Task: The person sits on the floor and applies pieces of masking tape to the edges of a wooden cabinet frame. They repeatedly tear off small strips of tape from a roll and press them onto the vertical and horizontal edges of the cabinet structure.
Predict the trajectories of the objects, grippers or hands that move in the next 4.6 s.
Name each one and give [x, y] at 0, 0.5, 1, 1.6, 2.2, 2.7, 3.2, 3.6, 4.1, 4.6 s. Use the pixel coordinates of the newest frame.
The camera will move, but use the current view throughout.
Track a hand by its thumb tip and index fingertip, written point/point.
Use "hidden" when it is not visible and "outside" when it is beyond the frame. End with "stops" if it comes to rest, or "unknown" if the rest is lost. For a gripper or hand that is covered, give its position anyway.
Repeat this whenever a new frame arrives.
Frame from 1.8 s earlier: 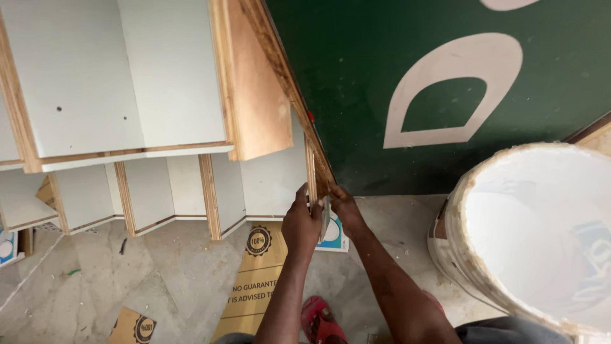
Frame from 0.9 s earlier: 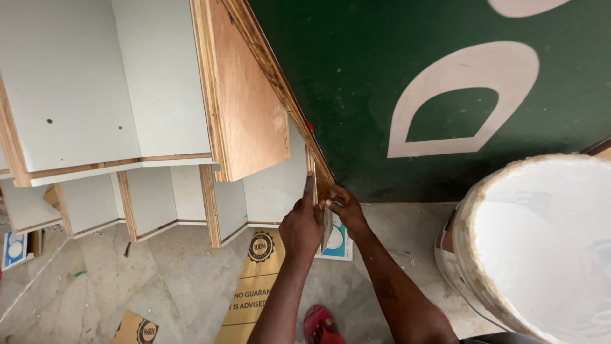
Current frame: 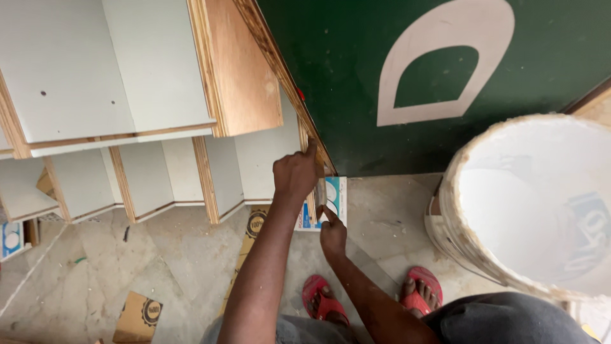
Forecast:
left hand: [308, 164]/[311, 137] [314, 209]/[290, 188] [316, 216]/[308, 195] [318, 215]/[305, 191] [314, 211]/[302, 186] [313, 211]/[301, 186] [319, 209]/[303, 185] [307, 196]/[297, 183] [318, 201]/[308, 187] [308, 198]/[299, 185]
right hand: [328, 227]/[324, 210] [328, 207]/[321, 191] [327, 216]/[316, 193] [325, 187]/[333, 157] [315, 165]/[311, 143] [327, 161]/[302, 139] [356, 171]/[355, 165] [420, 231]/[400, 204] outside outside

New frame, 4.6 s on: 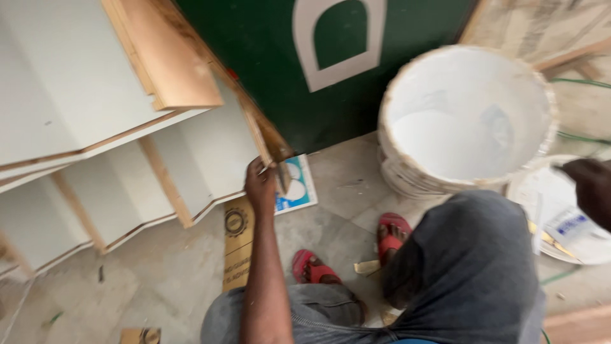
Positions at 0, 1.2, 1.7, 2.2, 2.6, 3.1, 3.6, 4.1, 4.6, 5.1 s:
masking tape roll: hidden hidden hidden hidden hidden hidden [514, 239] [503, 229] [469, 186] [302, 219]
left hand: [274, 165]/[263, 157] [278, 144]/[262, 142] [275, 142]/[262, 143] [274, 141]/[262, 142] [274, 143]/[262, 143] [272, 158]/[261, 151] unknown
right hand: [603, 169]/[558, 131] [297, 164]/[289, 150] [304, 186]/[294, 179] [306, 197]/[295, 177] [303, 197]/[292, 178] [318, 186]/[324, 180] [564, 259]/[559, 252] [494, 243]/[494, 243] [476, 228]/[468, 206] [343, 239]/[335, 224]

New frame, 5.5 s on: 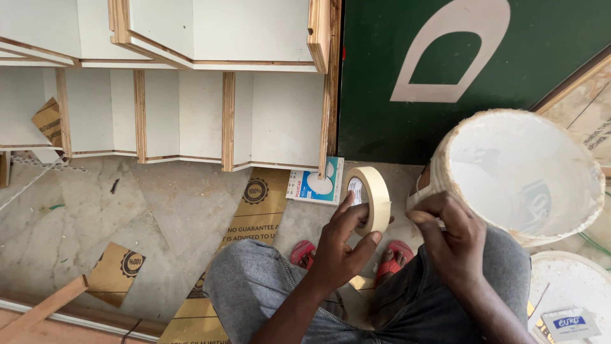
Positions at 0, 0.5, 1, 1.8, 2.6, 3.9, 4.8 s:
masking tape roll: [368, 201] [365, 202] [342, 200] hidden hidden hidden hidden
strip of masking tape: hidden hidden hidden [328, 108] [334, 96] [331, 96] [321, 96]
left hand: [378, 234]/[380, 214] [378, 229]/[370, 212] [361, 220]/[348, 206] [319, 117]/[314, 116] [321, 97]/[317, 96] [320, 94]/[316, 93] [318, 97]/[309, 91]
right hand: [413, 212]/[416, 208] [396, 213]/[399, 209] [372, 204]/[373, 198] [343, 115]/[342, 117] [338, 105]/[334, 108] [335, 106]/[337, 111] [333, 100]/[333, 109]

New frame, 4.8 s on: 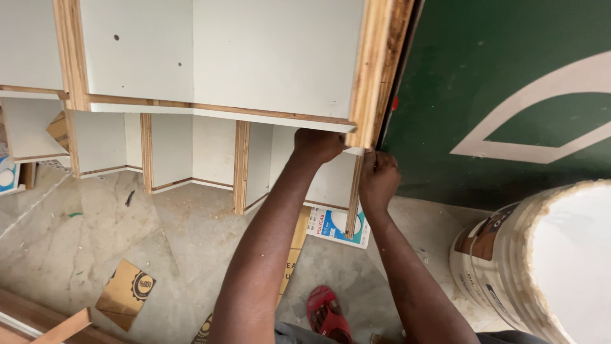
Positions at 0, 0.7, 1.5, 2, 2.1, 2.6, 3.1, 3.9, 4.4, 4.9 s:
masking tape roll: hidden hidden hidden hidden hidden [323, 209] [324, 212] [330, 271] [328, 274] [328, 266]
strip of masking tape: [355, 151] [362, 151] [360, 153] [363, 156] stops
left hand: [350, 139]/[340, 127] [350, 149]/[350, 145] [343, 155]/[346, 150] [300, 170]/[301, 167] [305, 173]/[305, 169] [334, 182]/[336, 173] [348, 198]/[354, 158] [341, 286]/[340, 243] [340, 289]/[342, 251] [344, 276]/[345, 257]
right hand: [370, 149]/[369, 157] [352, 146]/[370, 156] [356, 148]/[371, 159] [354, 162]/[369, 163] [352, 163]/[369, 161] [377, 181]/[378, 155] [366, 188]/[374, 159] [355, 256]/[348, 251] [342, 267]/[344, 262] [352, 253]/[352, 252]

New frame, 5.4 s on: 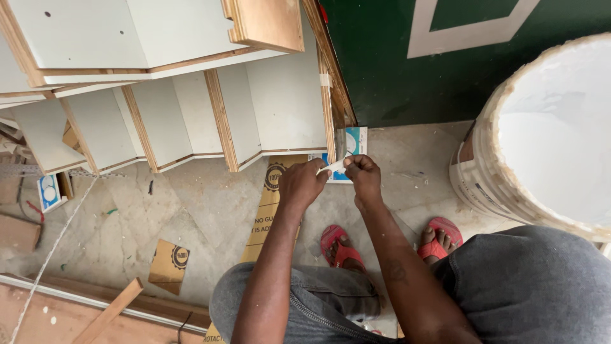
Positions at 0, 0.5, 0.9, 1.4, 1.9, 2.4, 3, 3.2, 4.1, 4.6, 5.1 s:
masking tape roll: hidden hidden hidden hidden hidden hidden hidden hidden hidden [295, 185] [327, 201]
left hand: [329, 172]/[323, 168] [328, 167]/[324, 165] [328, 167]/[324, 165] [326, 167]/[321, 164] [323, 165]/[318, 166] [323, 165]/[321, 166] [330, 164]/[329, 161] [329, 165]/[327, 163] [322, 166]/[325, 164] [291, 169]/[288, 169] [326, 185]/[320, 172]
right hand: [346, 161]/[346, 162] [344, 160]/[343, 161] [342, 160]/[342, 160] [342, 160]/[344, 159] [341, 162]/[341, 158] [334, 162]/[341, 162] [327, 161]/[344, 162] [327, 161]/[343, 163] [330, 161]/[345, 162] [355, 191]/[355, 171] [351, 158]/[347, 144]

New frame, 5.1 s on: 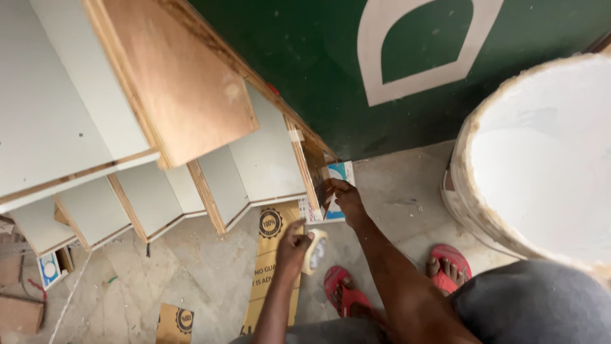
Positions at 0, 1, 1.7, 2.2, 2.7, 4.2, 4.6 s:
masking tape roll: [314, 251] [311, 262] [302, 238] [339, 260] [347, 235] [349, 243] [348, 244]
left hand: [311, 236]/[304, 221] [321, 236]/[313, 229] [307, 216]/[293, 200] [339, 250]/[331, 236] [355, 252]/[344, 230] [357, 250]/[342, 229] [354, 248]/[348, 233]
right hand: [337, 195]/[331, 181] [325, 158]/[322, 146] [327, 164]/[320, 147] [339, 181]/[337, 183] [363, 224]/[357, 225] [359, 234]/[360, 230] [354, 237]/[353, 234]

